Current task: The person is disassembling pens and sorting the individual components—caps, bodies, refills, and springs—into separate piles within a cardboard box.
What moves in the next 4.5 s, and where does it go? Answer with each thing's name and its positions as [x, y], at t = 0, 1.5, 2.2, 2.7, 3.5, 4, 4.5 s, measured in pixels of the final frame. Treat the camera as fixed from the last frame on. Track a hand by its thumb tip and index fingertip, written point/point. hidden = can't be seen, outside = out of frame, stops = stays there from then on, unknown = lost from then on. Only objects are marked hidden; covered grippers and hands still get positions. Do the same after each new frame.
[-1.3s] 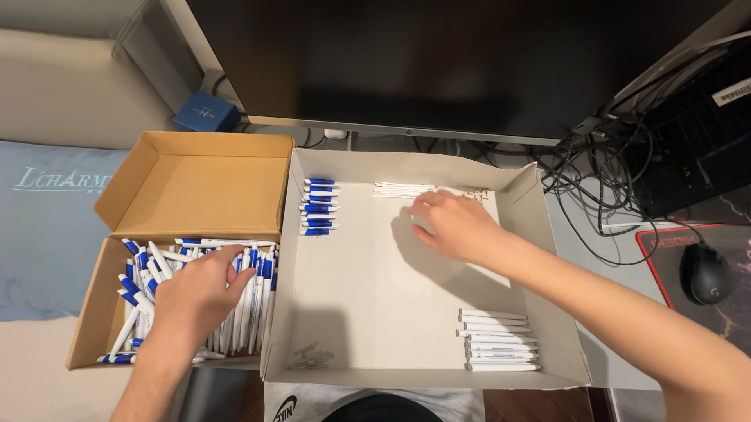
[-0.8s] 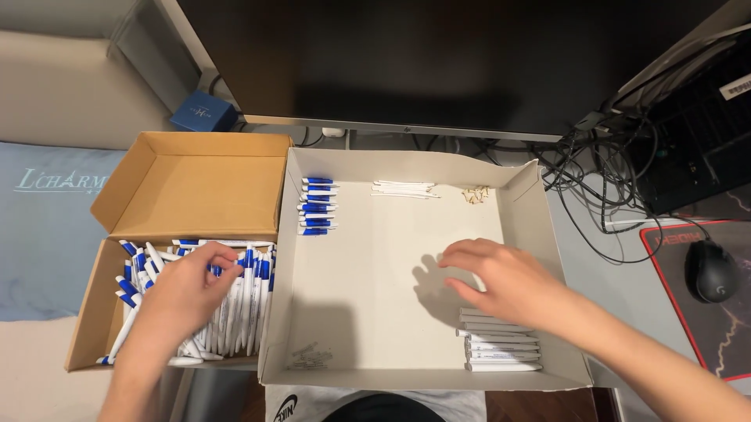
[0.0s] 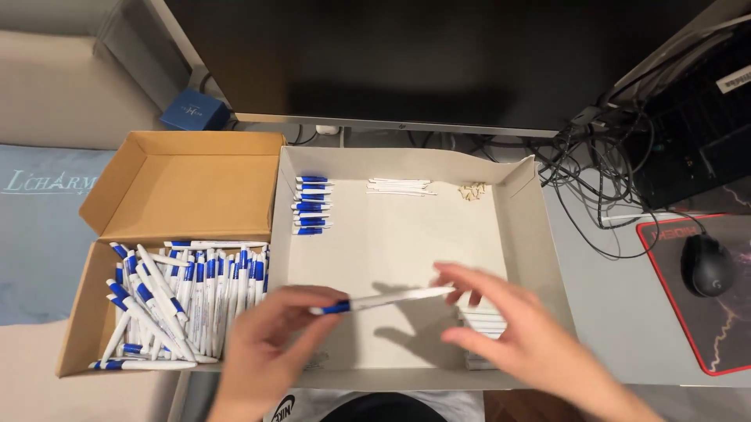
white pen with blue grip: [381, 300] [401, 317] [400, 322] [399, 321] [405, 326] [409, 316] [404, 316]
left hand: [333, 322]/[337, 303] [367, 332]/[371, 314] [368, 334]/[371, 320] [368, 331]/[372, 319] [364, 329]/[371, 316] [371, 334]/[369, 302] [368, 328]/[365, 319]
right hand: [445, 339]/[437, 269] [432, 319]/[428, 314] [431, 323]/[429, 320] [435, 319]/[434, 321] [440, 322]/[443, 334] [440, 315]/[444, 323] [434, 315]/[433, 317]

